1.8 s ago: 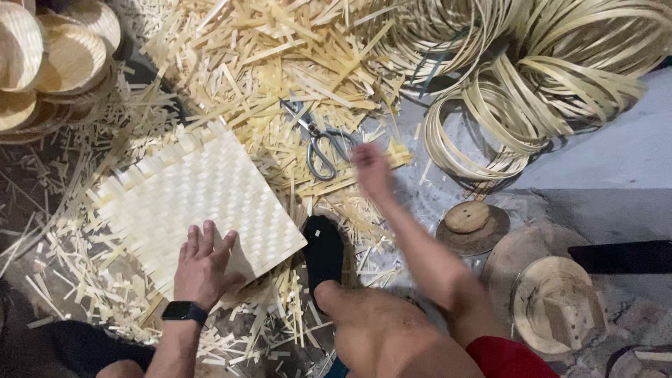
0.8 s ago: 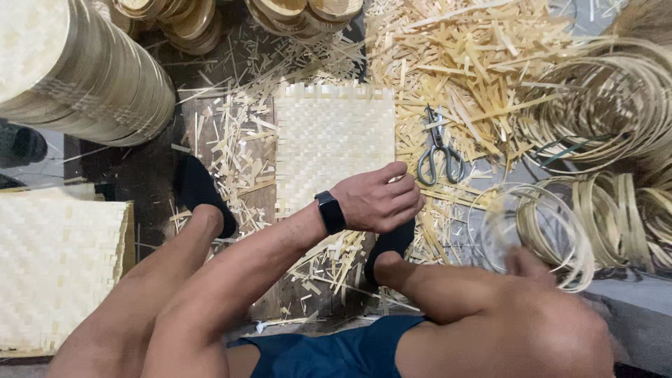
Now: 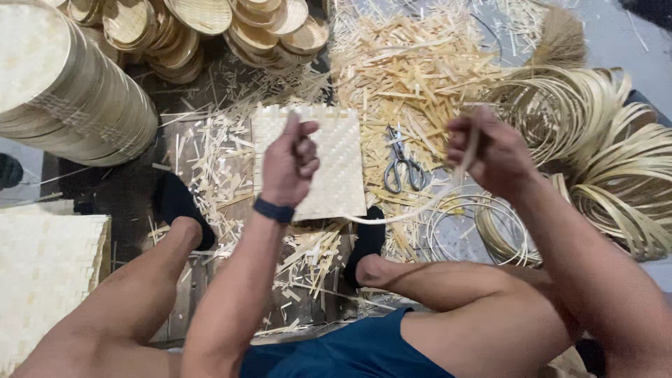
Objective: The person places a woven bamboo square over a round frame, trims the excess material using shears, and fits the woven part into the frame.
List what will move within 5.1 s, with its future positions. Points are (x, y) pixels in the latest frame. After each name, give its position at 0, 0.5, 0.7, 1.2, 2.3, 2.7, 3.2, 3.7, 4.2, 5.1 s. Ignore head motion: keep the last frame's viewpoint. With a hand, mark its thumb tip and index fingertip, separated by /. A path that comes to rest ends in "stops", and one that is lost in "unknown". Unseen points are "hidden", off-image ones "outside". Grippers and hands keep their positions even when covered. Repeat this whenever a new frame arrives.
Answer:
bamboo hoop frame: (383, 163) (342, 177) (340, 182) (311, 129) (342, 149) (327, 176) (355, 182) (355, 173) (327, 181) (295, 172)
left hand: (291, 114)/(319, 127) (264, 136)/(271, 154) (260, 136)/(262, 156) (228, 149)/(247, 164) (340, 201)/(333, 191) (257, 143)/(271, 158) (330, 183)/(327, 161) (342, 229)/(360, 212) (269, 148)/(281, 152) (250, 185)/(244, 180)
right hand: (491, 107)/(463, 135) (401, 109)/(405, 138) (396, 118)/(412, 146) (402, 141)/(377, 156) (418, 144)/(397, 146) (400, 148)/(383, 160) (404, 150)/(396, 152) (405, 144)/(397, 144) (383, 146)/(379, 143) (342, 168)/(345, 162)

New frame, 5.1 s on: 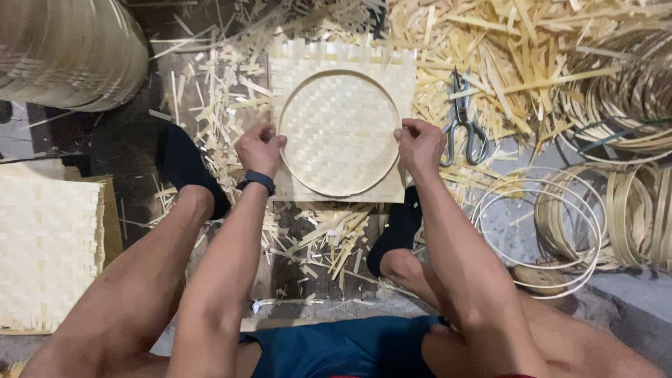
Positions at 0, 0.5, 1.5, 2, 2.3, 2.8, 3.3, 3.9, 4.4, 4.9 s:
woven bamboo square mat: (340, 124) (340, 124) (340, 124) (353, 112) (355, 124) (352, 142) (348, 143) (341, 135) (340, 157) (357, 141)
bamboo hoop frame: (339, 133) (343, 135) (341, 139) (350, 133) (349, 142) (350, 149) (346, 147) (341, 135) (340, 157) (356, 144)
left hand: (281, 139)/(274, 131) (284, 139)/(276, 131) (288, 134)/(280, 128) (344, 79)/(341, 76) (343, 80)/(341, 76) (352, 84)/(340, 100) (332, 86)/(326, 100) (264, 125)/(259, 124) (277, 142)/(277, 145) (268, 125)/(282, 128)
right hand: (400, 132)/(405, 123) (401, 132)/(406, 126) (393, 138)/(403, 129) (316, 199)/(321, 155) (317, 187)/(316, 162) (378, 89)/(378, 111) (375, 87)/(377, 120) (497, 122)/(510, 124) (393, 177)/(402, 171) (433, 139)/(413, 137)

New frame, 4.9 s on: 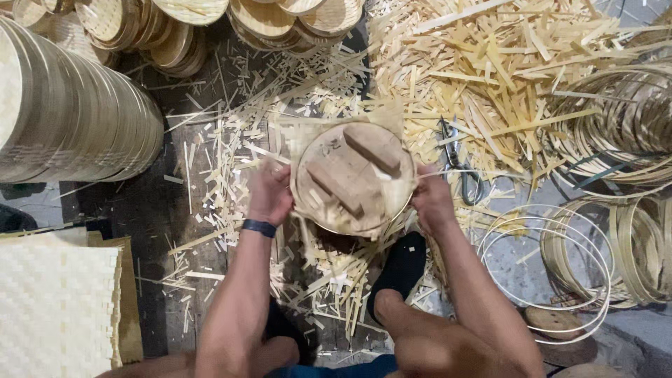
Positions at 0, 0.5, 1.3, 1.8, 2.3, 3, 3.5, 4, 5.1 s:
woven bamboo square mat: (352, 173) (346, 194) (353, 206) (352, 202) (334, 191) stops
bamboo hoop frame: (352, 176) (348, 197) (353, 211) (352, 205) (333, 193) stops
round wooden mold: (352, 175) (348, 199) (353, 220) (351, 205) (334, 194) stops
metal shears: (456, 163) (456, 163) (456, 163) (449, 154) (445, 205) (399, 189) (404, 180) (399, 172) (399, 176)
left hand: (270, 164)/(284, 165) (311, 181)/(301, 183) (330, 186)/(345, 167) (379, 206)/(315, 177) (362, 206)/(320, 157) (369, 191)/(322, 157) (372, 211)/(337, 158) (366, 189)/(355, 165) (368, 196)/(330, 172)
right hand: (424, 168)/(407, 164) (420, 174)/(405, 181) (380, 192)/(378, 189) (439, 175)/(460, 166) (430, 214)/(446, 226) (404, 202)/(420, 195) (408, 187)/(422, 183) (403, 184)/(422, 175) (406, 182)/(419, 183)

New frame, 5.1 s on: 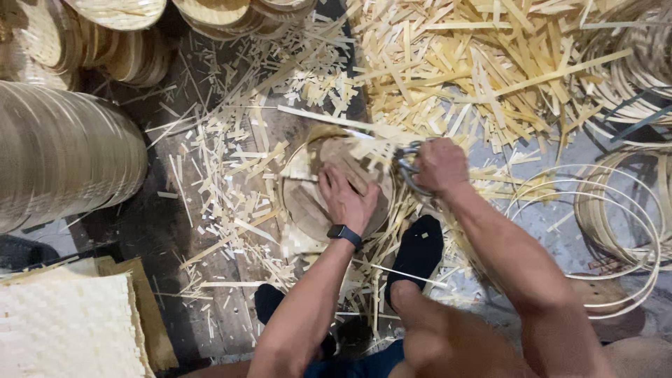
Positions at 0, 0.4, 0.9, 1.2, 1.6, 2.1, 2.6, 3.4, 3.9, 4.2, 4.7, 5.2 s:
metal shears: (404, 160) (403, 155) (405, 157) (397, 151) (388, 150) (384, 150) (386, 151) (378, 150) (381, 155) (433, 152) (454, 174) (410, 170)
left hand: (372, 186)/(328, 164) (372, 205)/(342, 164) (360, 222)/(355, 176) (356, 223)/(363, 182) (354, 220)/(367, 187) (360, 231)/(359, 214) (353, 165)/(302, 168) (370, 195)/(325, 163) (368, 219)/(347, 166) (366, 208)/(352, 167) (362, 211)/(354, 172) (361, 236)/(372, 209)
right hand: (415, 163)/(431, 162) (421, 160)/(427, 156) (421, 161)/(431, 144) (411, 155)/(426, 157) (407, 146)/(419, 152) (406, 155)/(420, 146) (411, 153)/(421, 153) (404, 160)/(418, 151) (403, 163)/(416, 150) (431, 156)/(446, 157) (456, 184)/(469, 183) (420, 185)/(439, 168)

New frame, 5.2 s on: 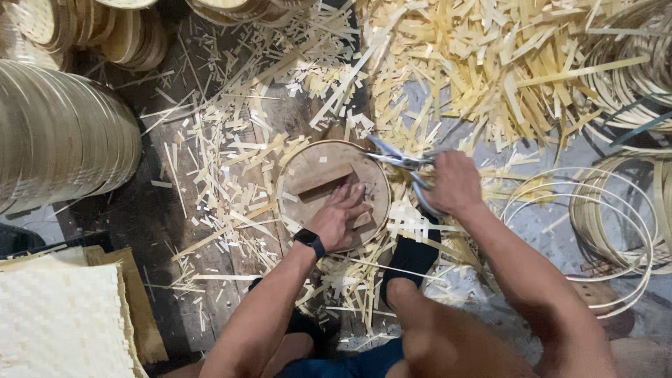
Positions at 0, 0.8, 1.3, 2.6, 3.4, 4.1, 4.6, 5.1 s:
woven bamboo square mat: (333, 196) (335, 200) (334, 200) (329, 173) (340, 165) (266, 167) (318, 171) (323, 138)
bamboo hoop frame: (333, 196) (335, 200) (334, 200) (329, 173) (340, 165) (266, 167) (316, 171) (323, 138)
round wooden mold: (333, 196) (335, 200) (334, 200) (329, 174) (347, 192) (345, 158) (335, 153) (324, 149)
metal shears: (410, 166) (428, 137) stops
left hand: (359, 231)/(370, 204) (331, 143)/(324, 141) (302, 142)/(299, 137) (302, 215)/(299, 208) (312, 207)/(310, 174) (179, 148)/(195, 151) (290, 147)/(284, 137) (286, 207)/(299, 190)
right hand: (419, 182)/(439, 165) (382, 183)/(384, 183) (393, 214)/(399, 188) (381, 193)/(383, 193) (359, 205)/(346, 189) (369, 183)/(354, 177) (391, 211)/(390, 208) (394, 204)/(396, 203)

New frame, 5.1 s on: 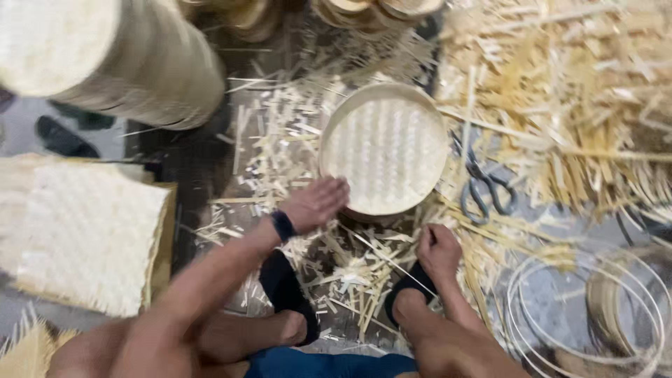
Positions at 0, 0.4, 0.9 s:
woven bamboo square mat: (384, 149) (25, 28) (26, 29)
bamboo hoop frame: (384, 149) (26, 31) (27, 31)
left hand: (331, 198)/(347, 187) (84, 69)/(99, 60) (88, 87)/(84, 59)

